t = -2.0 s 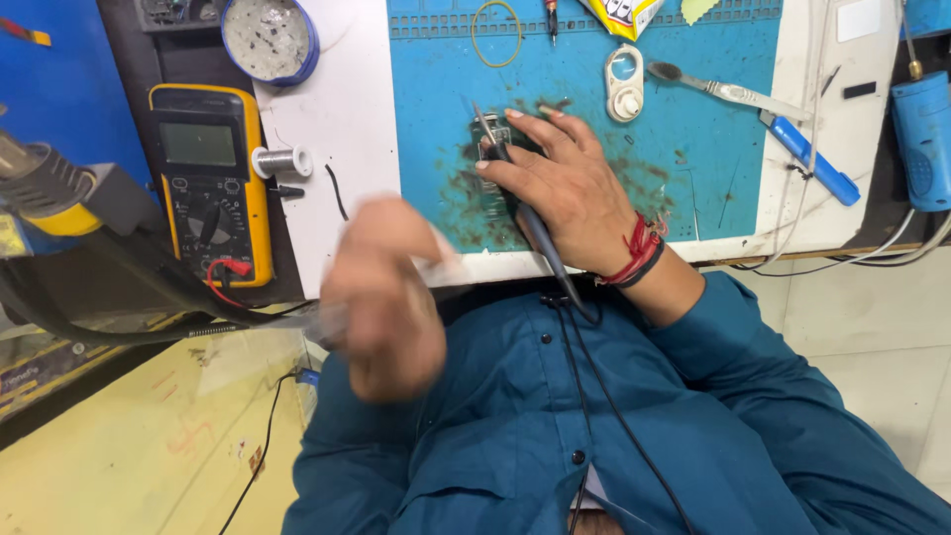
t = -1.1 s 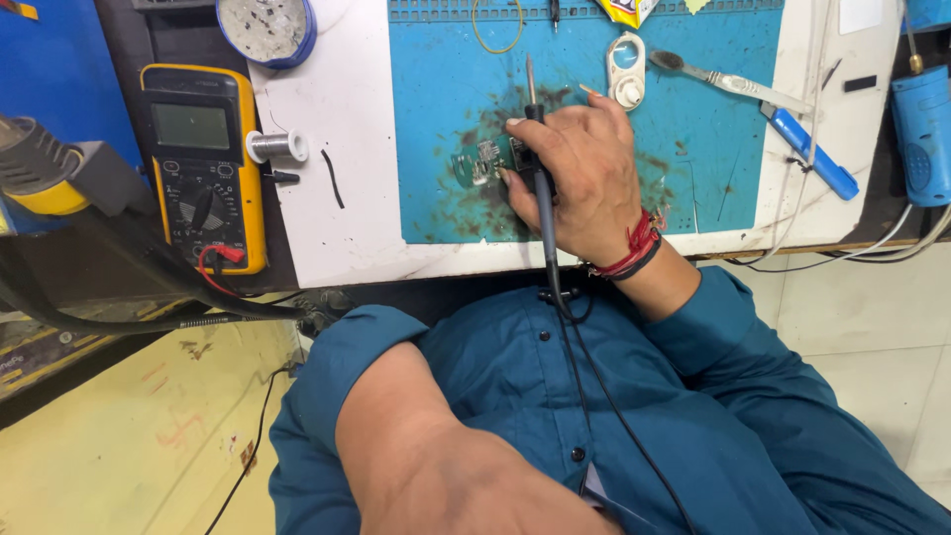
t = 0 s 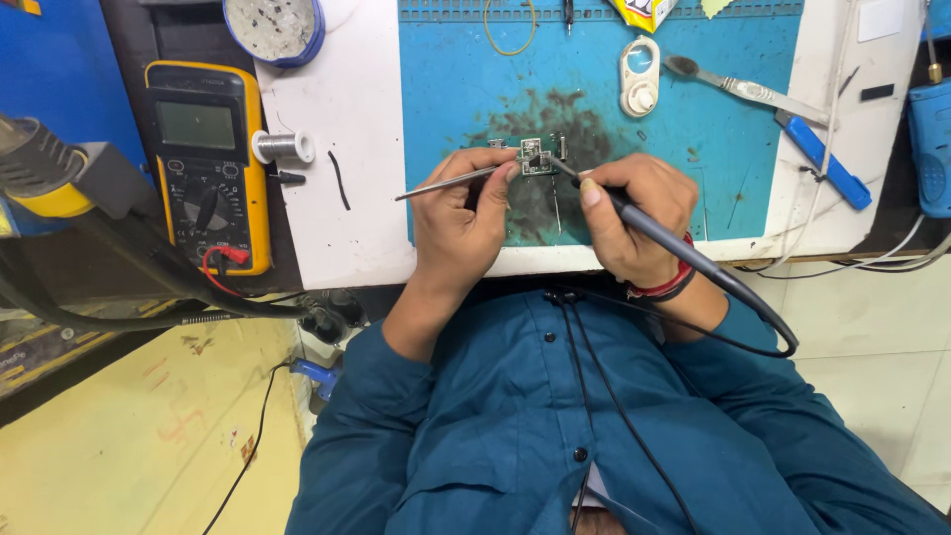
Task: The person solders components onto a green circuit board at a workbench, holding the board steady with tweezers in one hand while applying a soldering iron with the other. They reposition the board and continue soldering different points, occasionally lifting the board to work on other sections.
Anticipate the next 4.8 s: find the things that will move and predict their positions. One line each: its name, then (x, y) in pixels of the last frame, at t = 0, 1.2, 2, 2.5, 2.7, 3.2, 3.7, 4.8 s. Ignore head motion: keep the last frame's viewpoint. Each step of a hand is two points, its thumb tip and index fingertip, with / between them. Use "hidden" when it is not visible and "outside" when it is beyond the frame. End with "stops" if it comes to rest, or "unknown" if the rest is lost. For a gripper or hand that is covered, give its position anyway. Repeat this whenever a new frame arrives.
grey soldering iron: (642, 223) (636, 224) (632, 221) (633, 217) (633, 220) (621, 223) stops
metal tweezers: (458, 180) (478, 182) (477, 181) (481, 175) (470, 172) (452, 160) (462, 169) (467, 170)

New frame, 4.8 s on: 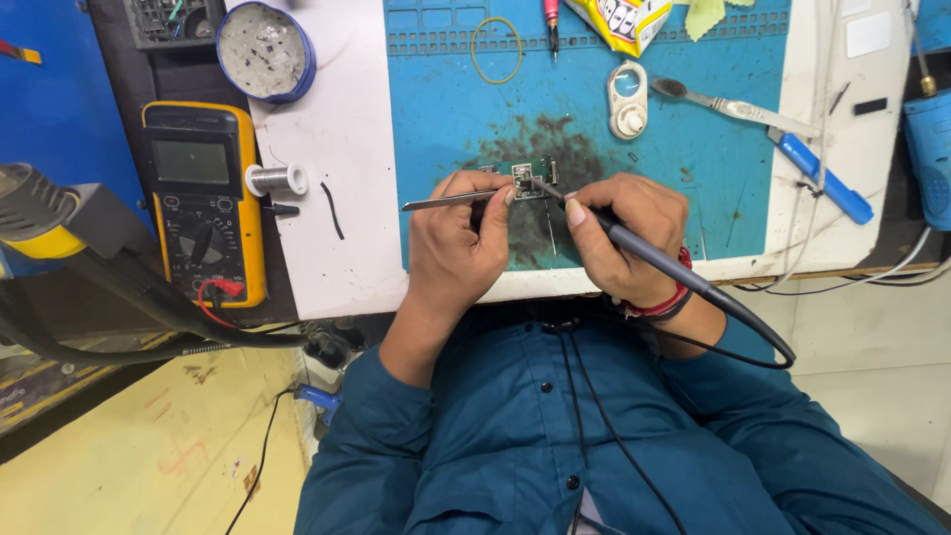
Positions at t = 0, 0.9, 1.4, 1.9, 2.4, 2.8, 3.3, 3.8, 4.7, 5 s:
grey soldering iron: (627, 241) (631, 241) (627, 238) (620, 238) (621, 236) (619, 236) (583, 248) (635, 239) (622, 246) (625, 241)
right hand: (574, 203)/(581, 203) (573, 203)/(580, 208) (571, 201)/(578, 201) (565, 200)/(572, 197) (563, 198)/(570, 195) (563, 196)/(570, 193) (535, 210)/(550, 170) (578, 197)/(589, 188) (567, 213)/(575, 205) (571, 206)/(582, 200)

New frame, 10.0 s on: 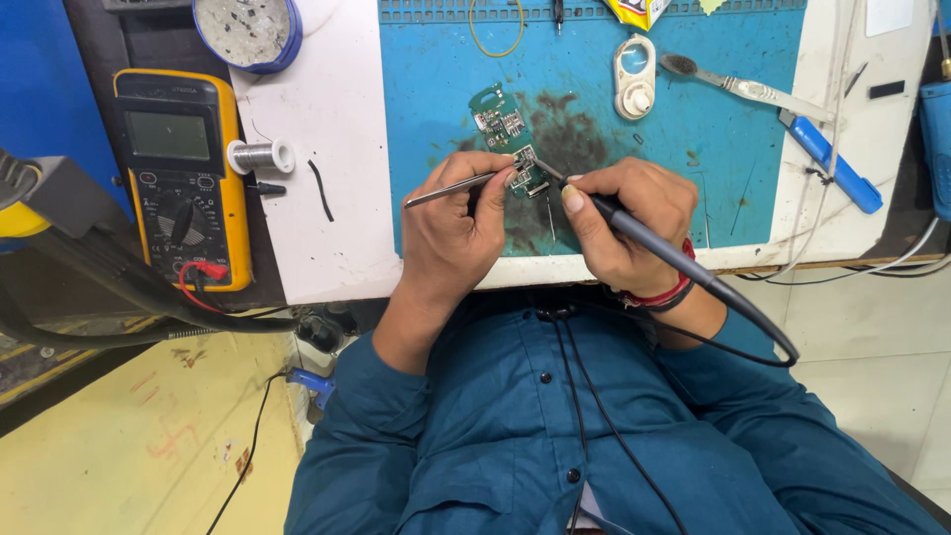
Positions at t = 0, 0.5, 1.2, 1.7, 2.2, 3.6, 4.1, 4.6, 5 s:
grey soldering iron: (629, 224) (630, 224) (626, 226) (627, 224) (630, 224) (615, 225) (615, 226) (578, 250) (563, 237)
metal tweezers: (461, 184) (461, 184) (461, 184) (461, 184) (461, 184) (459, 183) (429, 184) (436, 179) (358, 180)
left hand: (510, 168)/(505, 160) (508, 169)/(503, 161) (507, 168)/(502, 160) (507, 168)/(502, 160) (508, 168)/(503, 160) (504, 167)/(499, 158) (482, 162)/(477, 156) (482, 159)/(474, 151) (397, 161)/(385, 148)
right hand: (569, 187)/(582, 187) (569, 188)/(582, 191) (565, 190)/(578, 189) (566, 187)/(580, 187) (570, 187)/(583, 189) (555, 191)/(566, 183) (563, 181)/(566, 157) (532, 214)/(530, 197) (541, 214)/(512, 178)

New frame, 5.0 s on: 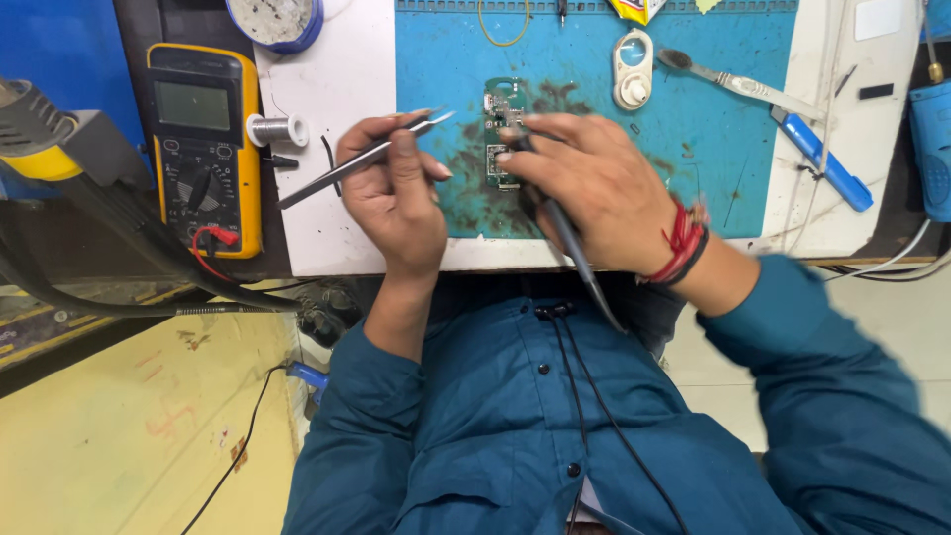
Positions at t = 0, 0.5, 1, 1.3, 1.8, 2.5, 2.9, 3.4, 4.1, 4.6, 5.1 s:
green circuit board: (505, 134) (516, 111) (527, 112) (518, 110) (508, 110) stops
grey soldering iron: (559, 217) (577, 118) (657, 145) (600, 172) (635, 147) (630, 159) (625, 160) (674, 103) (645, 111) (637, 136) (626, 138)
metal tweezers: (366, 156) (394, 11) (477, 24) (475, 30) (472, 23) (473, 21) (471, 14) (471, 12) (469, 6) (470, 12) (471, 15)
white clip-on lens: (633, 70) (633, 70) (633, 70) (633, 70) (633, 70) (633, 70) (633, 70) (648, 54) (670, 32) stops
white toothbrush: (743, 85) (743, 85) (743, 85) (743, 85) (743, 85) (743, 85) (743, 85) (749, 67) (744, 60) (750, 62) (750, 66)
left hand: (403, 139)/(393, 127) (396, 12)/(412, 4) (504, 67)/(504, 61) (501, 79)/(506, 76) (501, 66)/(501, 59) (504, 77)/(504, 71) (505, 76)/(505, 71) (505, 75)/(505, 70) stops
right hand: (539, 196)/(511, 157) (531, 137)/(552, 51) (599, 119)/(601, 107) (545, 121)/(545, 90) (574, 112)/(590, 88) (558, 151)/(572, 137) (556, 151)/(568, 137) (607, 63)/(625, 53) (580, 110)/(586, 96) (563, 125)/(573, 125) (554, 130)/(564, 130)

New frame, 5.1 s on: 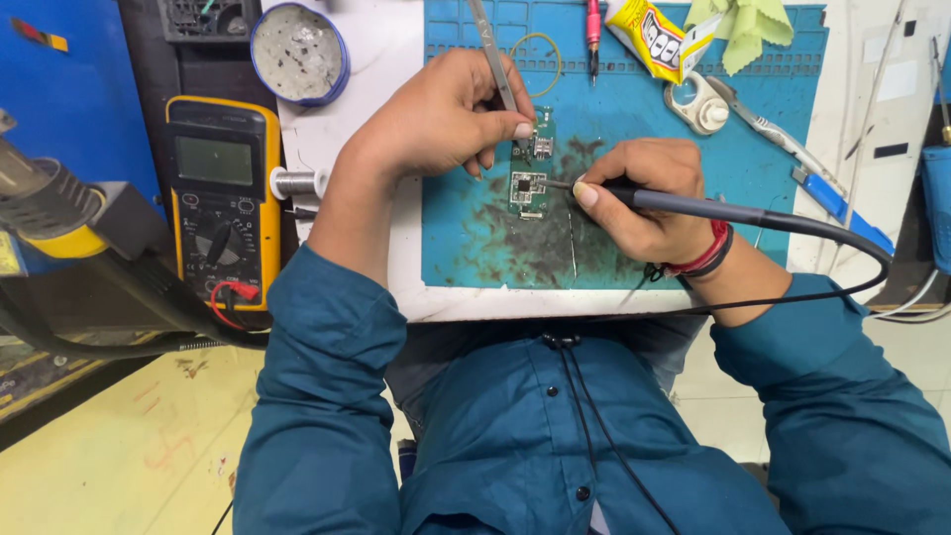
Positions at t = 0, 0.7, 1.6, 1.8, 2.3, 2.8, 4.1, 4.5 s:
grey soldering iron: (654, 201) (652, 205) (655, 204) (661, 195) (654, 201) (591, 195) (650, 167) (647, 188)
metal tweezers: (498, 71) (498, 72) (496, 71) (497, 71) (499, 71) (476, 52) (479, 65) (485, 77)
left hand: (524, 126)/(525, 117) (524, 125)/(525, 120) (525, 130)/(524, 119) (525, 127)/(524, 118) (527, 127)/(527, 118) (507, 78)/(502, 66) (508, 95)/(503, 80) (512, 116)/(507, 98)
right hand: (581, 188)/(592, 189) (577, 194)/(590, 191) (582, 188)/(594, 189) (588, 174)/(598, 174) (587, 175)/(598, 176) (524, 195)/(572, 119) (596, 154)/(624, 93) (589, 171)/(590, 164)

